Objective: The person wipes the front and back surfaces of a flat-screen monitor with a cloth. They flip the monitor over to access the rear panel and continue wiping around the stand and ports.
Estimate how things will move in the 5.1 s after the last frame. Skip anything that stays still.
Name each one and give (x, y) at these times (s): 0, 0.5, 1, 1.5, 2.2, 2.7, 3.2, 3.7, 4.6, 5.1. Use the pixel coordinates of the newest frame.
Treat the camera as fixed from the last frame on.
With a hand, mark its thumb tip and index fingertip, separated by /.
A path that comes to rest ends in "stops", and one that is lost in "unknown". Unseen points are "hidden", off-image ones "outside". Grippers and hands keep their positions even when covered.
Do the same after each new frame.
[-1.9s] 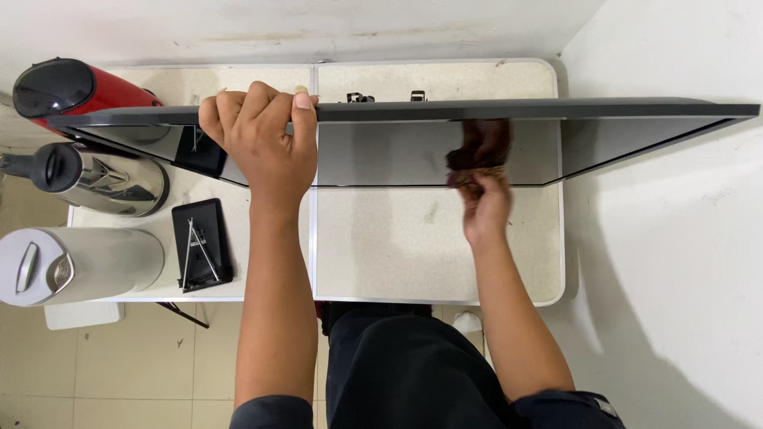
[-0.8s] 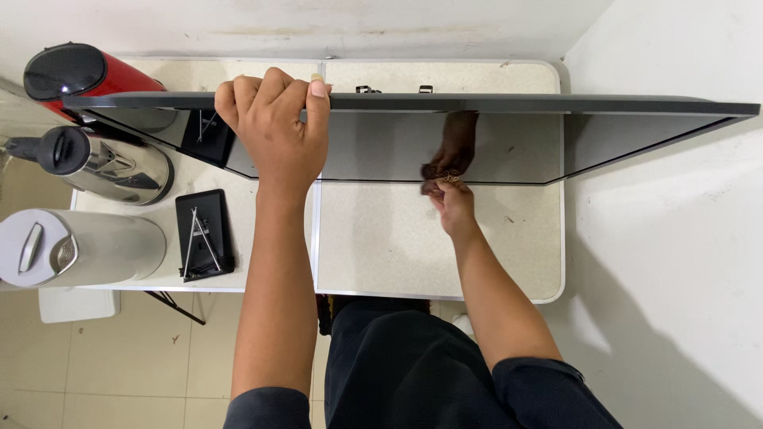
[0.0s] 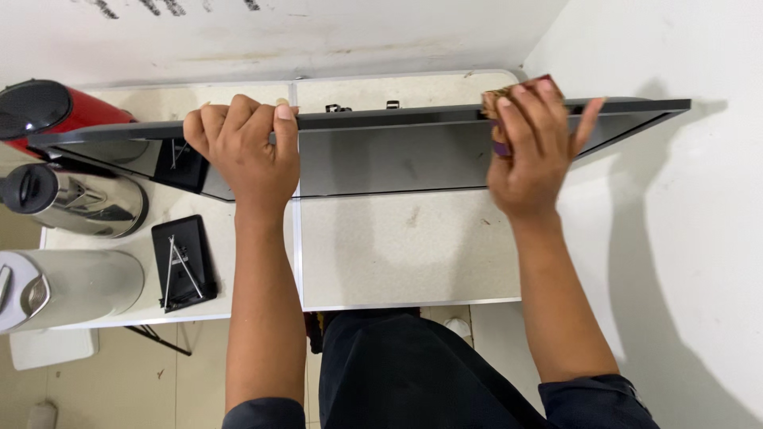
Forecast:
black flat-screen monitor: (364, 150) (379, 154) (387, 153) (386, 153) (387, 157) (388, 158) (389, 157) (388, 160) (387, 160) (393, 158)
brown patterned cloth: (513, 107) (614, 98) (567, 164) (635, 121) (640, 126) (613, 119) (586, 120) (599, 118) (664, 123) (534, 188)
left hand: (281, 108)/(290, 119) (281, 106)/(286, 131) (271, 111)/(283, 132) (272, 108)/(285, 130) (269, 109)/(279, 135) (268, 116)/(281, 139) (269, 117)/(280, 141) (268, 116)/(281, 137) (266, 120)/(279, 148) (271, 116)/(285, 139)
right hand: (499, 121)/(500, 105) (600, 127)/(604, 90) (554, 180)/(586, 157) (595, 145)/(640, 112) (608, 151)/(654, 123) (592, 145)/(627, 110) (581, 145)/(598, 107) (591, 139)/(611, 101) (642, 142)/(686, 110) (525, 195)/(518, 192)

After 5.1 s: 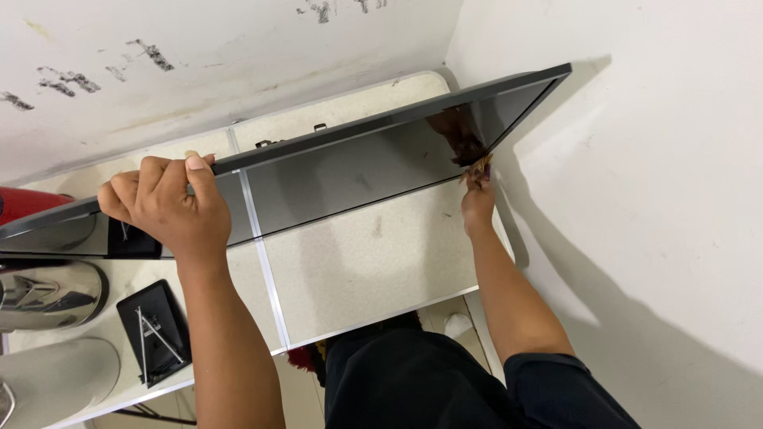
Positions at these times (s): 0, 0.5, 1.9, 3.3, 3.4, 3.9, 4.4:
brown patterned cloth: (478, 172) (493, 153) (508, 83) (522, 88) (554, 80) (480, 152) (473, 161)
left hand: (188, 168)/(210, 185) (188, 166)/(209, 187) (183, 166)/(207, 186) (180, 163)/(204, 179) (182, 166)/(205, 179) (180, 159)/(207, 169) (179, 165)/(208, 172)
right hand: (472, 180)/(466, 179) (496, 155)/(495, 138) (491, 109)/(501, 73) (509, 92)/(520, 71) (540, 81)/(547, 63) (485, 150)/(487, 140) (472, 158)/(469, 148)

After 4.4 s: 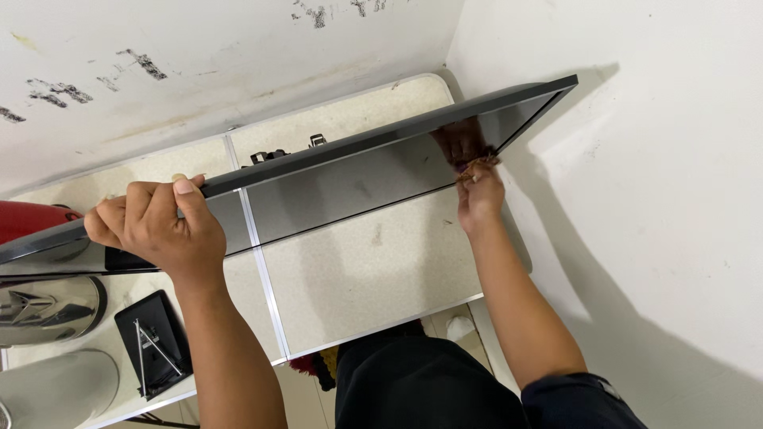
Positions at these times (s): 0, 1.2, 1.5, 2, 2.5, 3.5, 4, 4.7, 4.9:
black flat-screen monitor: (323, 187) (317, 192) (319, 192) (316, 192) (312, 189) (320, 188) (330, 184) (295, 200) (286, 197)
brown patterned cloth: (476, 169) (475, 131) (516, 120) (486, 120) (403, 129) (555, 99) (474, 186) (411, 115) (452, 100)
left hand: (172, 188)/(203, 192) (177, 191)/(204, 200) (174, 189)/(203, 196) (174, 191)/(201, 200) (177, 182)/(201, 205) (173, 180)/(201, 193) (175, 181)/(204, 190) (174, 177)/(190, 193) (170, 173)/(185, 185)
right hand: (475, 167)/(472, 155) (436, 161)/(485, 123) (477, 139)/(544, 114) (466, 143)/(487, 111) (369, 173)/(393, 123) (541, 118)/(573, 82) (471, 186)/(471, 174) (389, 143)/(411, 106) (413, 142)/(460, 87)

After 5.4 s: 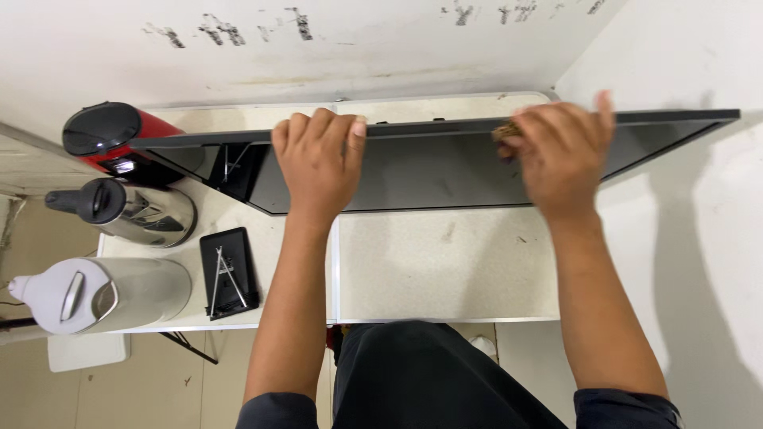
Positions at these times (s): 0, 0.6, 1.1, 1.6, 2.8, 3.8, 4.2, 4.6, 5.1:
black flat-screen monitor: (429, 164) (410, 158) (388, 154) (412, 161) (444, 170) hidden hidden (424, 164) (417, 168)
brown patterned cloth: (508, 136) (459, 132) (384, 124) (283, 142) (336, 149) (261, 200) (205, 174) (244, 194) (265, 191)
left hand: (362, 121)/(355, 123) (347, 148)/(348, 101) (343, 165)/(358, 111) (280, 145)/(260, 125) (330, 151)/(316, 133) (265, 201)/(257, 198) (235, 184)/(185, 179) (268, 184)/(224, 188) (289, 185)/(256, 187)
right hand: (506, 130)/(514, 112) (445, 136)/(461, 112) (363, 141)/(385, 90) (561, 147)/(592, 130) (564, 161)/(572, 131) unknown

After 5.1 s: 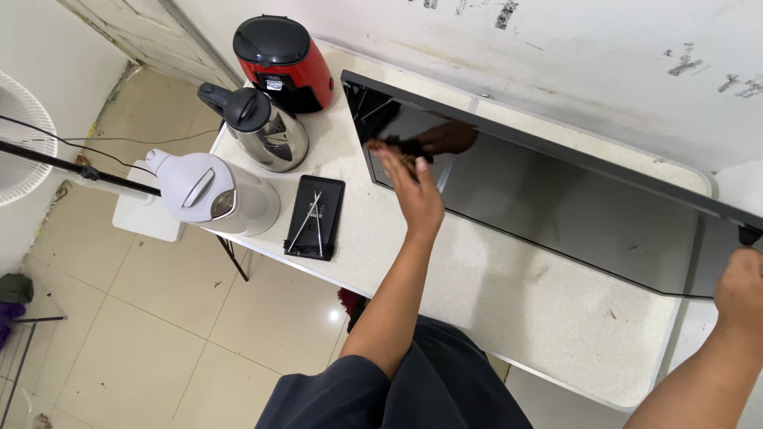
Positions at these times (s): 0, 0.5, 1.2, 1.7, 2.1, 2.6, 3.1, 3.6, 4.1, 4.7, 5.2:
black flat-screen monitor: (521, 193) (515, 195) (523, 185) (522, 185) (519, 185) (519, 188) (524, 190) (579, 229) (553, 275) (531, 247) (517, 237)
brown patterned cloth: (393, 155) (390, 154) (411, 173) (472, 144) (423, 127) (379, 153) (386, 165) (367, 174) (370, 235) (373, 278) (376, 281)
left hand: (421, 160)/(384, 147) (401, 157)/(381, 149) (421, 169)/(415, 169) (499, 167)/(456, 139) (432, 155)/(416, 119) (395, 176)/(371, 144) (385, 175)/(389, 160) (377, 144)/(341, 129) (349, 229)/(337, 213) (369, 264)/(368, 258) (376, 268)/(378, 268)
right hand: (755, 258)/(731, 273) (737, 277)/(710, 289) (752, 261)/outside (736, 266)/(755, 238) (736, 262)/(752, 236) (740, 265)/(753, 239) (749, 283)/outside (745, 306)/outside outside (639, 381)/(628, 372) (614, 365)/(583, 363)

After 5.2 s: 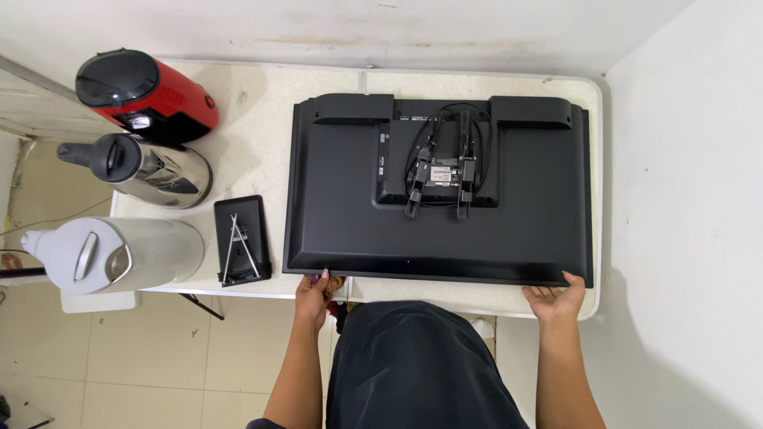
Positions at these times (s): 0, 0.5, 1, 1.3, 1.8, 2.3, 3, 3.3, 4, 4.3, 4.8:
brown patterned cloth: (329, 284) (322, 279) (323, 271) (386, 246) (427, 234) (451, 235) (446, 250) (443, 249) (453, 255) (451, 239) (516, 224)
left hand: (324, 270)/(327, 270) (316, 266)/(317, 266) (319, 265)/(313, 258) (390, 254)/(372, 225) (427, 242)/(418, 219) (423, 237)/(436, 230) (446, 244)/(445, 236) (443, 246)/(444, 243) (438, 242)/(435, 245) (442, 240)/(443, 239) (412, 245)/(395, 212)
right hand: (565, 272)/(544, 280) (553, 268)/(539, 282) (543, 272)/(541, 278) (481, 255)/(478, 246) (445, 257)/(458, 227) (480, 237)/(470, 227) (457, 249)/(452, 235) (456, 249)/(451, 236) (468, 259)/(461, 260) (470, 247)/(461, 228) (512, 237)/(511, 226)

